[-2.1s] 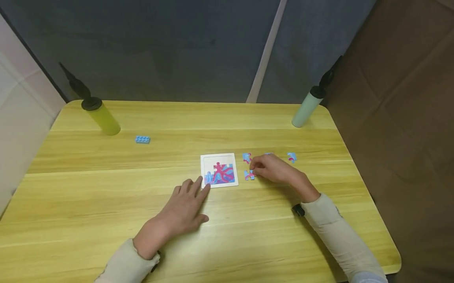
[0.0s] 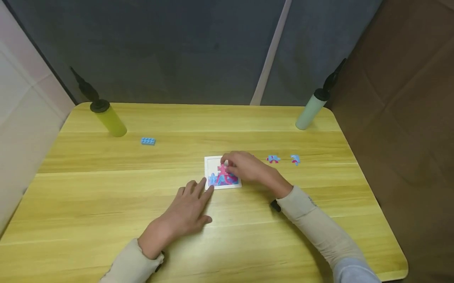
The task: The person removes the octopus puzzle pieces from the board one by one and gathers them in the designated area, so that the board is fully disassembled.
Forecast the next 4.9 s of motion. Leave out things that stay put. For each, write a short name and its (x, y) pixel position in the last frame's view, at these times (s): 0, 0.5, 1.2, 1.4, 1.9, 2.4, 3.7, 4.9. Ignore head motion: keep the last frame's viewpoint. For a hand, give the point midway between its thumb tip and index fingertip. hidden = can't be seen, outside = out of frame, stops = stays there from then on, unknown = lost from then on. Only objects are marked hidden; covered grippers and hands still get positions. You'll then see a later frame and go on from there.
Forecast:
mostly pink puzzle piece: (223, 171) (223, 171) (226, 168) (231, 166) (244, 163) (258, 166) (277, 173) hidden
right hand: (214, 167) (214, 167) (218, 163) (222, 160) (236, 158) (249, 161) (269, 170) unknown

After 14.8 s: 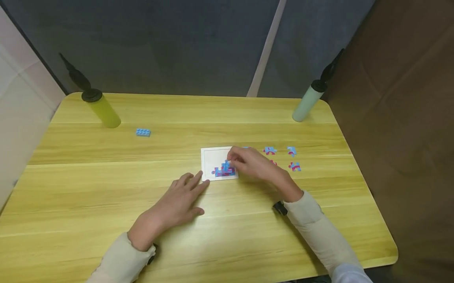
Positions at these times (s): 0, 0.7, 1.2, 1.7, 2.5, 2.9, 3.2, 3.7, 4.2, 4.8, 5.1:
mostly blue corner puzzle piece: (226, 167) (239, 173) (247, 181) (252, 186) (252, 190) stops
right hand: (220, 162) (233, 168) (241, 174) (245, 183) (245, 186) (245, 186) (242, 178) (225, 167) (214, 168) stops

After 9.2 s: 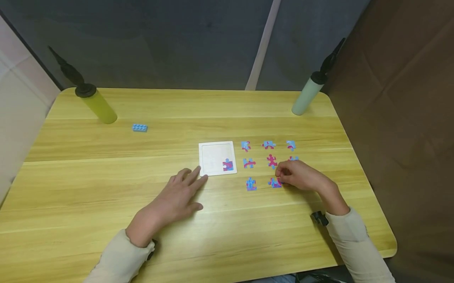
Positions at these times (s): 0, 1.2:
right hand: (269, 178) (252, 156)

